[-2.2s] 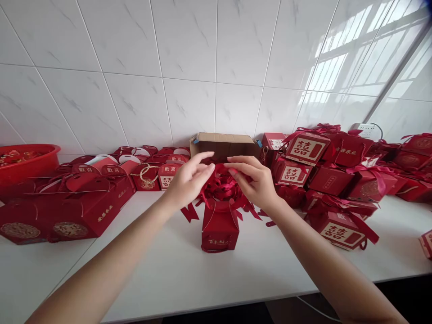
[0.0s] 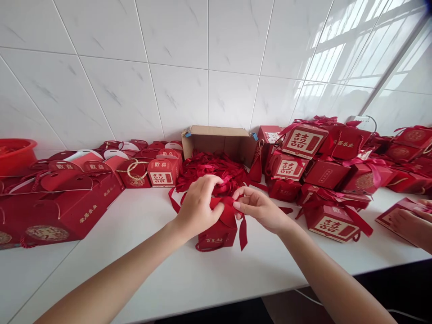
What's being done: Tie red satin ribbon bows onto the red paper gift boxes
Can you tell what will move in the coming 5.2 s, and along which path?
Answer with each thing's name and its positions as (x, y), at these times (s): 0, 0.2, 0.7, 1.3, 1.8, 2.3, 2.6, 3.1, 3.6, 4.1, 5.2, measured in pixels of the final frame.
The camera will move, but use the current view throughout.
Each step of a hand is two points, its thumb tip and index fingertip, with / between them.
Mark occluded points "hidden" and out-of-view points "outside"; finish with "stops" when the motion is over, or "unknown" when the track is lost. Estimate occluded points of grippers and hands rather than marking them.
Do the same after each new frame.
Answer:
red gift box with gold emblem and cord handle: (217, 229) (218, 228) (218, 227) (220, 228) (217, 230) (217, 230) (217, 230) (217, 230) (217, 230) (216, 236) (212, 236)
red satin ribbon: (226, 203) (225, 202) (215, 203) (214, 203) (215, 197) (218, 202) (218, 202) (219, 204) (217, 205) (215, 200) (215, 204)
left hand: (220, 200)/(224, 186) (216, 196)/(217, 181) (210, 203)/(205, 192) (208, 208)/(195, 221) (223, 173)/(231, 170) (216, 203)/(213, 203) (218, 207)/(211, 205) (218, 210)/(208, 211) (218, 208)/(211, 207) (216, 205)/(211, 200) (214, 211)/(213, 200)
right hand: (236, 205)/(234, 202) (232, 206)/(228, 198) (221, 202)/(222, 205) (220, 202)/(221, 205) (216, 205)/(223, 217) (220, 201)/(229, 215) (221, 203)/(223, 212) (225, 201)/(229, 200) (219, 211)/(217, 212) (218, 206)/(218, 215) (218, 209)/(216, 216)

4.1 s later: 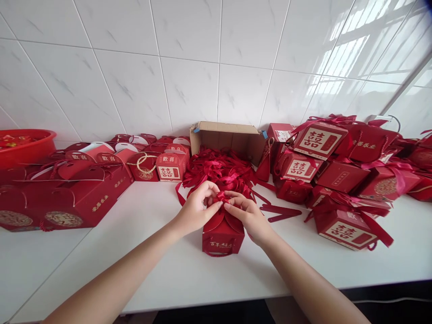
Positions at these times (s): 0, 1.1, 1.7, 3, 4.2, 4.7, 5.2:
red satin ribbon: (222, 197) (222, 201) (222, 203) (221, 213) (220, 218) stops
left hand: (223, 203)/(218, 197) (220, 208)/(220, 197) (217, 207)/(218, 195) (217, 214)/(219, 214) (213, 219)/(212, 219) (217, 210)/(209, 210) (219, 210)/(208, 214)
right hand: (225, 204)/(225, 212) (225, 206)/(222, 213) (222, 211)/(219, 216) (227, 215)/(226, 203) (233, 229)/(211, 229) (235, 228)/(210, 231) (234, 225)/(212, 233)

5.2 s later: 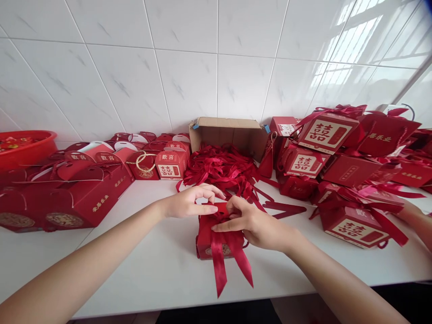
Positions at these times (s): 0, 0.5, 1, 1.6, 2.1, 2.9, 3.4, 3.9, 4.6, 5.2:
red gift box with gold emblem and cord handle: (219, 237) (221, 238) (222, 239) (221, 240) (220, 241) (220, 243) (220, 242) (221, 245) stops
left hand: (219, 210)/(208, 214) (229, 209)/(211, 215) unknown
right hand: (235, 225)/(213, 233) (234, 210)/(235, 206) (240, 203)/(247, 203) (235, 215)/(242, 214) (238, 213)/(248, 216) (235, 214)/(250, 222) (238, 211)/(249, 224) (242, 214)/(252, 226) (230, 226)/(227, 209) (221, 229)/(221, 226)

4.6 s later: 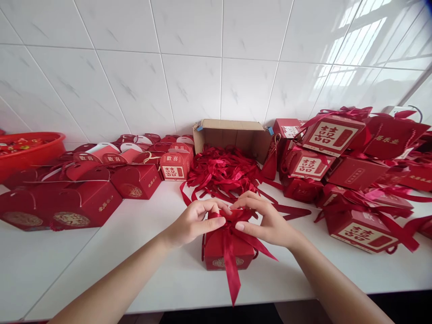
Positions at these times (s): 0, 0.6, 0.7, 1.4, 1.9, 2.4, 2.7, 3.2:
left hand: (225, 219)/(211, 225) (225, 219)/(212, 226) (225, 219)/(209, 225) (225, 214)/(213, 223) (228, 223)/(221, 218) (230, 222)/(222, 221) (234, 230)/(224, 227) (232, 230)/(219, 227)
right hand: (235, 226)/(232, 209) (226, 229)/(226, 226) (226, 229)/(227, 227) (228, 228)/(232, 231) (238, 226)/(247, 222) (240, 221)/(250, 226) (242, 214)/(253, 225) (243, 212)/(256, 223)

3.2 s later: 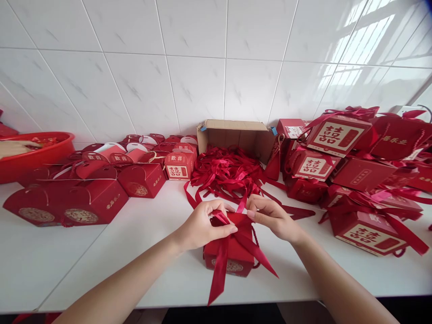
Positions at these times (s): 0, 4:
red gift box with gold emblem and cord handle: (229, 249) (345, 171)
left hand: (237, 230)/(223, 226) (219, 200)/(220, 193)

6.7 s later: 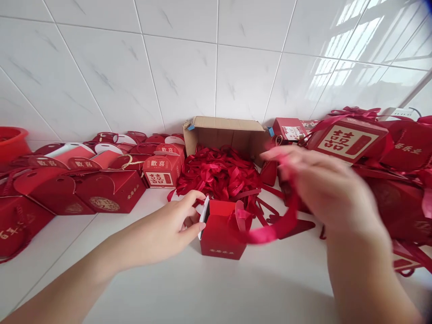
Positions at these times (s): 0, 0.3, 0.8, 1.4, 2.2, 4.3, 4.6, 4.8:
red satin ribbon: (248, 244) (245, 241) (246, 240) (249, 244) (223, 213) (220, 214) stops
left hand: (204, 221)/(207, 209) (204, 219)/(207, 206) (205, 222)/(209, 206) (209, 208)/(204, 220) (187, 196)/(184, 196) unknown

